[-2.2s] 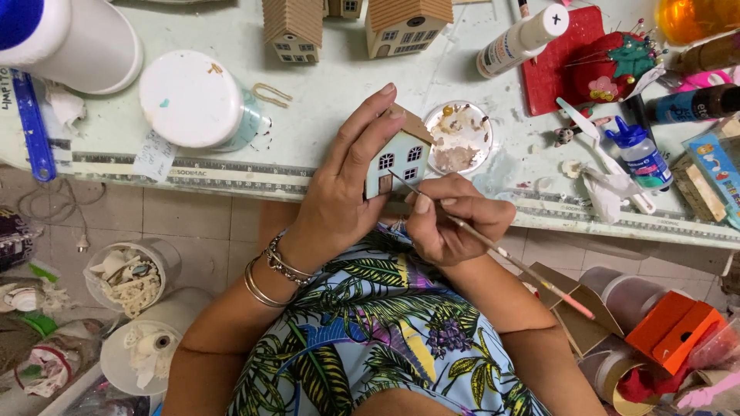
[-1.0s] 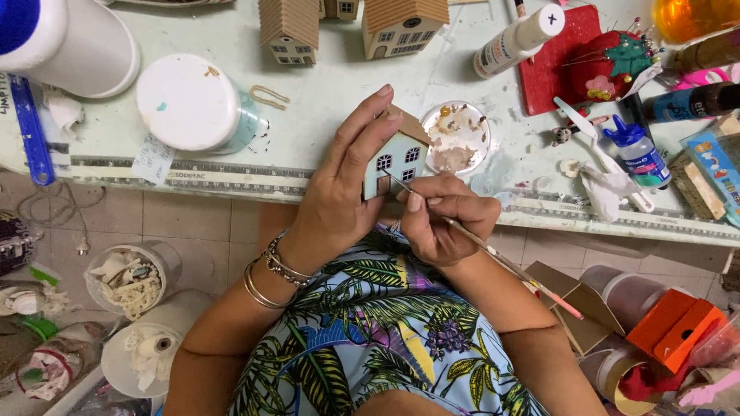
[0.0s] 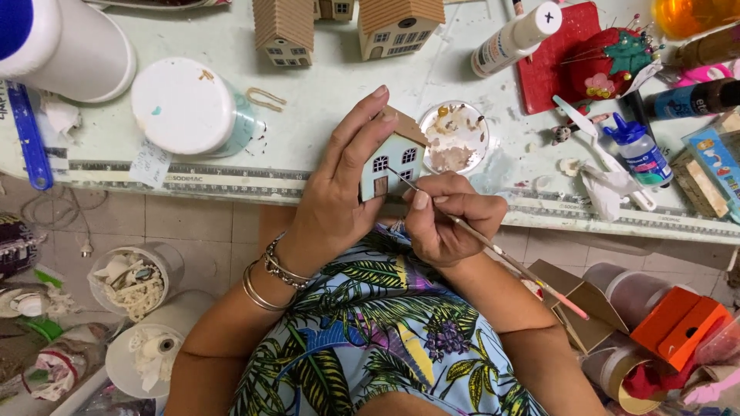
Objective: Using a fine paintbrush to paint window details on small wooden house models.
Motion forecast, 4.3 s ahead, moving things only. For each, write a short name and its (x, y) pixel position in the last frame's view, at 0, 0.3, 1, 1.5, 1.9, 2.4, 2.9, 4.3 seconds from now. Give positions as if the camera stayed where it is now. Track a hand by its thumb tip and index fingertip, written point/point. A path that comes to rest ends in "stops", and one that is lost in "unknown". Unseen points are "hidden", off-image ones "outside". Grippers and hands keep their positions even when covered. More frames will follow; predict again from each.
fine paintbrush with pink end: (488, 243) (489, 243) (483, 243) (484, 248) (507, 262) (496, 245) stops
right hand: (421, 193)/(451, 207) (423, 194)/(454, 208) (417, 196)/(448, 207) (420, 201)/(451, 215) (449, 214)/(476, 228) (443, 194)/(471, 207) stops

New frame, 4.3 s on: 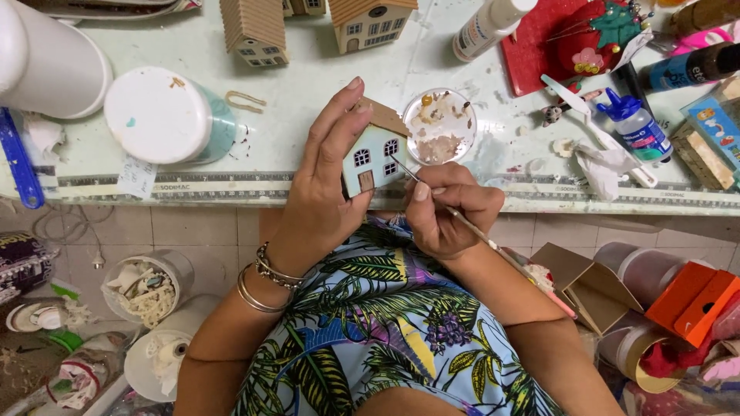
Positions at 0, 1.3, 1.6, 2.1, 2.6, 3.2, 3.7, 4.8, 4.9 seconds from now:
fine paintbrush with pink end: (482, 236) (481, 236) (482, 235) (489, 233) (486, 235) (485, 234) (489, 233) (578, 209) (573, 211)
right hand: (422, 188)/(451, 199) (420, 189)/(438, 199) (419, 188)/(440, 197) (427, 185)/(455, 196) (425, 187)/(451, 199) (421, 189)/(440, 199) (427, 183)/(455, 195) (543, 166)/(547, 169) (534, 167)/(530, 167)

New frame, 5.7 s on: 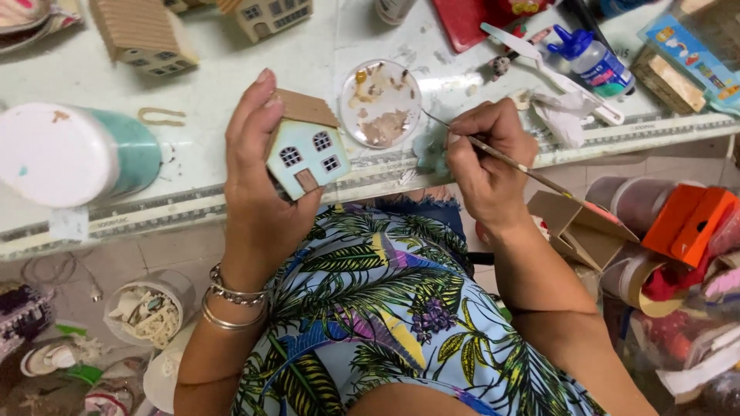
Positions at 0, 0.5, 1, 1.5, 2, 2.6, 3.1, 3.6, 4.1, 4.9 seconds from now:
mint-green wooden house model: (305, 146) (314, 140) (313, 141) (314, 142) (314, 141) (313, 142) (313, 143) (312, 142) (302, 139) (260, 134)
fine paintbrush with pink end: (523, 168) (498, 184) (457, 185) (441, 197) (442, 196) (445, 196) (449, 194) (463, 205) (450, 209) (454, 210)
left hand: (314, 164)/(276, 102) (313, 172)/(272, 107) (307, 167)/(269, 107) (308, 164)/(269, 106) (306, 162)/(271, 106) (304, 165)/(272, 107) (306, 166)/(273, 106) (306, 169)/(273, 106) (336, 185)/(244, 98) (300, 172)/(205, 122)
right hand: (459, 133)/(461, 133) (428, 157)/(435, 155) (379, 165)/(407, 169) (364, 169)/(394, 174) (362, 168)/(392, 174) (365, 166)/(391, 171) (369, 163)/(396, 170) (395, 172)/(419, 179) (435, 182)/(417, 164) (432, 178)/(425, 172)

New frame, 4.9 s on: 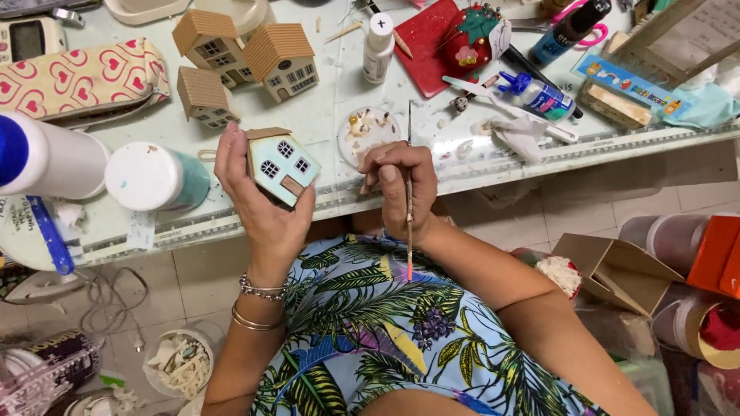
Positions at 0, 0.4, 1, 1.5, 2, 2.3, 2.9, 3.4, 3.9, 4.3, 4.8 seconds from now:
mint-green wooden house model: (281, 165) (303, 173) (317, 181) (306, 132) (257, 110) stops
fine paintbrush with pink end: (409, 191) (404, 191) (370, 189) (347, 153) (351, 211) (639, 194) (593, 235) (579, 248) (579, 243) stops
left hand: (304, 179)/(239, 135) (320, 186)/(285, 137) (317, 205)/(298, 161) (314, 196)/(234, 144) (253, 239)/(186, 154) outside (261, 295)/(263, 291) (255, 276)/(255, 268) (232, 277)/(239, 272) (242, 274)/(247, 270) (231, 274)/(238, 280)
right hand: (389, 167)/(386, 165) (365, 161)/(378, 144) (315, 181)/(330, 166) (304, 143)/(318, 132) (297, 140)/(312, 113) (687, 102)/(660, 86) (621, 240)/(612, 233) (564, 218)/(553, 219) stops

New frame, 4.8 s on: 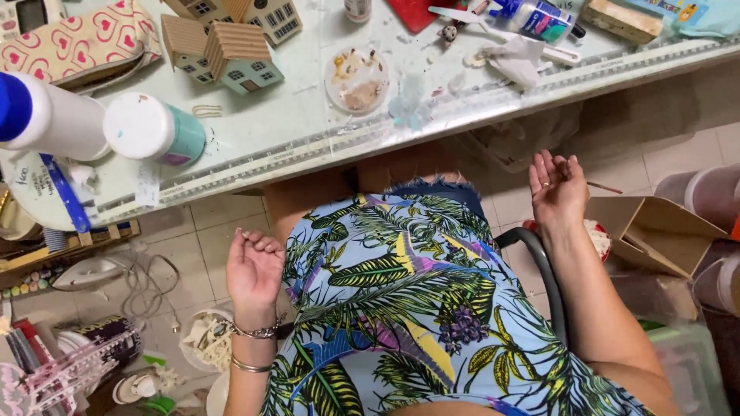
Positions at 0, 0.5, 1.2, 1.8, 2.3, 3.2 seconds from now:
fine paintbrush with pink end: (591, 184) (588, 181) (586, 181) (586, 181) (587, 180) (626, 198)
left hand: (237, 231)/(244, 237) (239, 230)/(245, 236) (240, 230)/(244, 234) (241, 231)/(245, 235) (244, 230)/(248, 234) (261, 231)/(268, 239)
right hand: (573, 157)/(558, 161) (570, 156)/(556, 160) (565, 155)/(553, 161) (565, 154)/(552, 160) (566, 155)/(553, 160) (624, 162)/(597, 151)

